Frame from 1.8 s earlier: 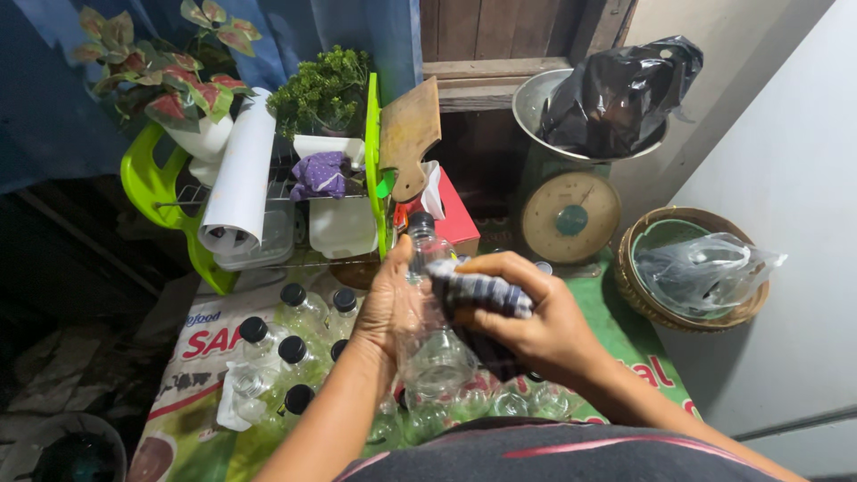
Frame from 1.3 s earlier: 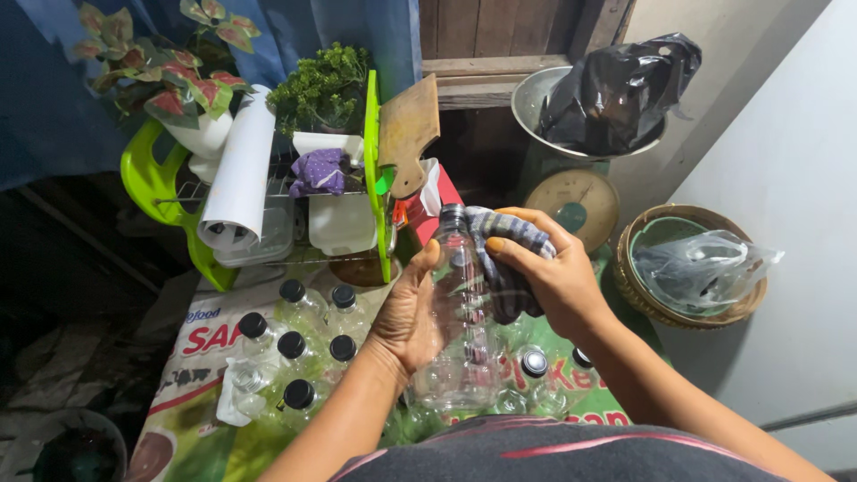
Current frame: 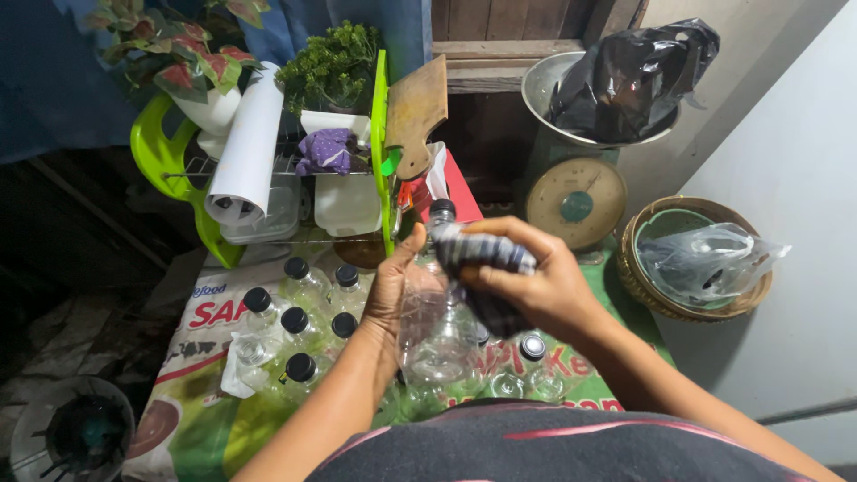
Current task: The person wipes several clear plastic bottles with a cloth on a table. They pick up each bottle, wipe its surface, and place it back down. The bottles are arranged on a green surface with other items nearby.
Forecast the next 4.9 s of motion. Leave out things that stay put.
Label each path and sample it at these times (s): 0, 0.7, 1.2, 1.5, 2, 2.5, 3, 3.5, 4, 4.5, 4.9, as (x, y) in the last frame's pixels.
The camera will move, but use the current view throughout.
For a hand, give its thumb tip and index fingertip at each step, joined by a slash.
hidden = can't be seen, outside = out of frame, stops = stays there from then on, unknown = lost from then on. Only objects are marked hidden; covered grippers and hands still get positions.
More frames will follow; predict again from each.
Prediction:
checkered cloth: (487, 270) (486, 295) (506, 257) (512, 248) (485, 287) (491, 250) (515, 296) (550, 215) (518, 207) (552, 208) (742, 235)
clear plastic bottle with black cap: (439, 308) (432, 298) (451, 307) (463, 302) (444, 307) (443, 306) (422, 246) (441, 193) (445, 198) (473, 197) (626, 217)
left hand: (418, 224)/(459, 231) (405, 221)/(448, 231) (439, 232)/(464, 227) (439, 237)/(471, 216) (417, 214)/(457, 231) (414, 225)/(454, 235) (389, 191)/(403, 185) (474, 218)/(445, 144) (471, 231)/(449, 167) (488, 222)/(470, 154) (519, 223)/(490, 161)
right hand: (472, 276)/(465, 238) (478, 300)/(466, 259) (494, 249)/(491, 220) (498, 243)/(492, 209) (470, 302)/(463, 257) (475, 251)/(473, 221) (508, 266)/(500, 269) (522, 207)/(507, 138) (471, 201)/(462, 159) (510, 188)/(509, 157) (682, 204)/(696, 172)

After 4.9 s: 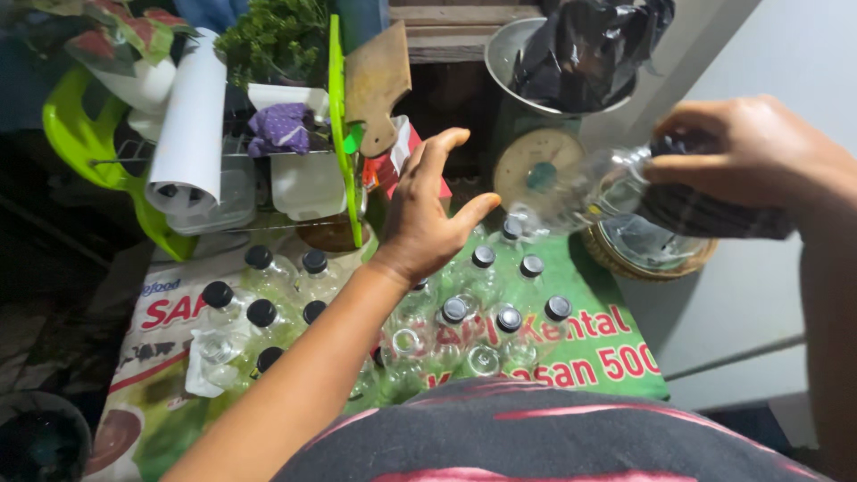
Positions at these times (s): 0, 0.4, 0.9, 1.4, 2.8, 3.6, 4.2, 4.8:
checkered cloth: (703, 204) (663, 298) (619, 301) (605, 293) (521, 271) (389, 286) (375, 286) (365, 249)
clear plastic bottle with black cap: (596, 190) (608, 273) (577, 279) (563, 276) hidden (559, 287) stops
clear plastic bottle with black cap: (437, 247) (437, 247) (437, 247) (437, 247) (437, 247) (436, 252) (435, 255) (486, 195)
left hand: (493, 200)/(462, 135) (491, 249)/(472, 200) (455, 262)/(441, 225) (447, 262)/(435, 231) (469, 261)/(439, 242) (394, 265)/(372, 250) (367, 268)/(379, 263) (374, 219)/(363, 220)
right hand: (649, 175)/(660, 143) (623, 267)/(640, 241) (583, 278)/(594, 257) (571, 275)/(577, 249) (510, 220)/(501, 233) (429, 231)/(430, 206) (432, 238)/(429, 220) (499, 130)/(488, 76)

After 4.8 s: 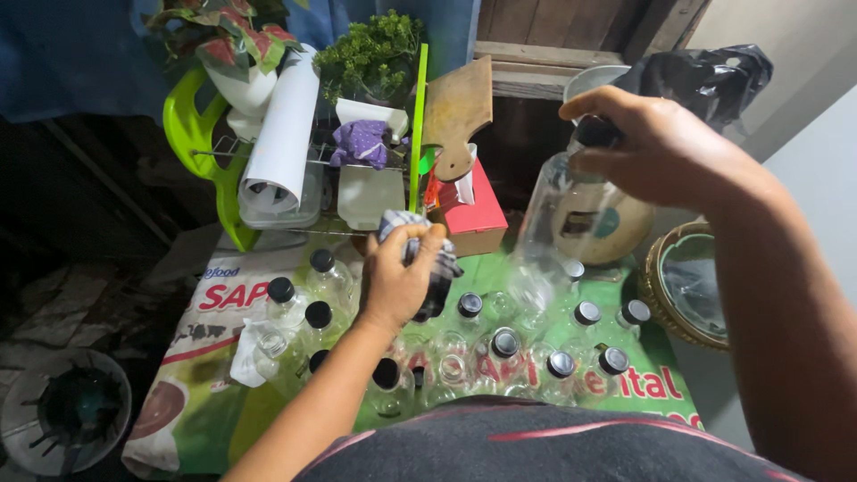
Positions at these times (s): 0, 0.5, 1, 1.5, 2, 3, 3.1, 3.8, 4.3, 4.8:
checkered cloth: (426, 262) (484, 310) (461, 282) (454, 275) (448, 289) (539, 293) (531, 328) (503, 276) (508, 280) (513, 327)
clear plastic bottle with black cap: (560, 228) (528, 311) (510, 325) (497, 325) (484, 329) (493, 341) (488, 343) (489, 343) (493, 344) (480, 348)
left hand: (441, 236)/(428, 235) (509, 267)/(526, 273) (476, 196)/(502, 229) (485, 192)/(495, 211) (469, 202)/(477, 224) (485, 222)/(482, 224) (480, 226)/(476, 228) (470, 235)/(469, 234) (475, 232)/(476, 228) (475, 231)/(478, 239)
right hand: (579, 168)/(574, 118) (522, 195)/(517, 171) (502, 222)/(496, 208) (522, 198)/(506, 198) (484, 248)/(461, 267) (544, 301)/(533, 252) (535, 342)/(516, 293) (488, 285)/(484, 249) (495, 292)/(492, 254) (505, 345)/(491, 304)

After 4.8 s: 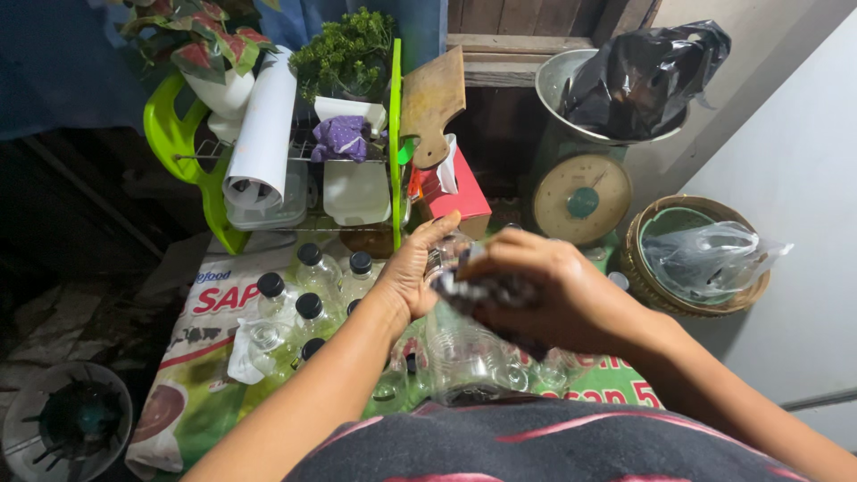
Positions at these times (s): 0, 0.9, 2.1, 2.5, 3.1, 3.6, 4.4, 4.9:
checkered cloth: (489, 299) (470, 318) (476, 371) (490, 306) (497, 271) (484, 314) (504, 237) (497, 221)
clear plastic bottle with black cap: (463, 327) (443, 327) (455, 290) (449, 314) (445, 310) (440, 310) (440, 306) (449, 309)
left hand: (452, 212)/(457, 221) (447, 224)/(453, 225) (458, 219)/(457, 206) (462, 228)/(453, 208) (451, 226)/(455, 205) (438, 219)/(449, 213) (449, 229)/(453, 198) (459, 228)/(466, 201)
right hand: (482, 317)/(466, 278) (476, 346)/(444, 303) (502, 396)/(446, 356) (481, 323)/(457, 278) (482, 277)/(471, 240) (482, 328)/(463, 291) (488, 242)/(481, 210) (485, 227)/(479, 195)

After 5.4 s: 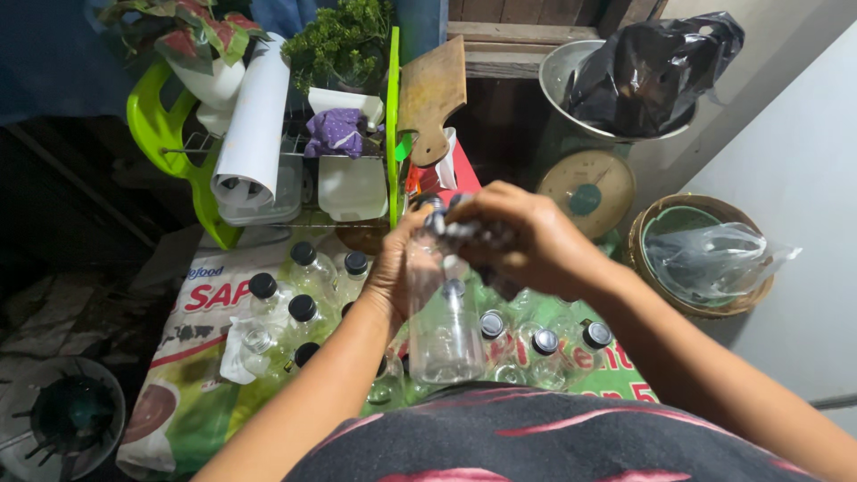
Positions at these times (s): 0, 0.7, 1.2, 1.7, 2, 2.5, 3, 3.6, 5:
checkered cloth: (479, 241) (494, 222) (491, 277) (492, 228) (490, 234) (495, 309) (491, 308) (484, 288) (588, 300)
clear plastic bottle with black cap: (442, 297) (454, 297) (438, 290) (455, 306) (451, 311) (445, 309) (435, 299) (422, 251) (432, 240)
left hand: (426, 207)/(450, 201) (428, 206)/(452, 209) (399, 208)/(416, 207) (421, 228)/(452, 217) (440, 195)/(464, 229) (420, 210)/(449, 226) (394, 213)/(426, 221) (362, 210)/(381, 221) (389, 151)/(356, 146)
right hand: (459, 256)/(454, 225) (474, 230)/(469, 192) (488, 296)/(469, 260) (474, 230)/(470, 201) (471, 240)/(466, 206) (501, 326)/(470, 291) (490, 327)/(471, 291) (487, 314)/(471, 276) (560, 259)/(560, 255)

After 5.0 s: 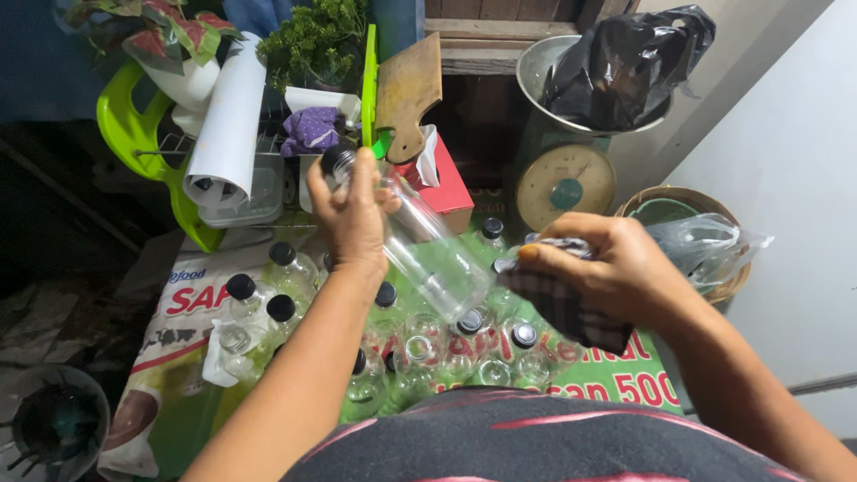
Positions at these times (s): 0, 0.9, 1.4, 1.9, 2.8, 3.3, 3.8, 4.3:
checkered cloth: (565, 295) (579, 280) (574, 286) (583, 299) (785, 303) (747, 340) (675, 364) (661, 367)
clear plastic bottle with black cap: (412, 238) (497, 246) (500, 247) (511, 254) (650, 261) (652, 311) (626, 324) (619, 329)
left hand: (366, 150)/(334, 146) (520, 274)/(532, 177) (518, 279)/(527, 171) (527, 288)/(541, 177) (503, 276)/(497, 221) (511, 289)/(508, 247) (539, 313)/(537, 271) (548, 308)/(542, 267)
right hand: (536, 255)/(538, 251) (527, 226)/(513, 203) (528, 230)/(518, 199) (523, 260)/(515, 208) (721, 247)/(725, 216) (696, 292)/(714, 255) (637, 319)/(653, 291) (628, 329)/(640, 302)

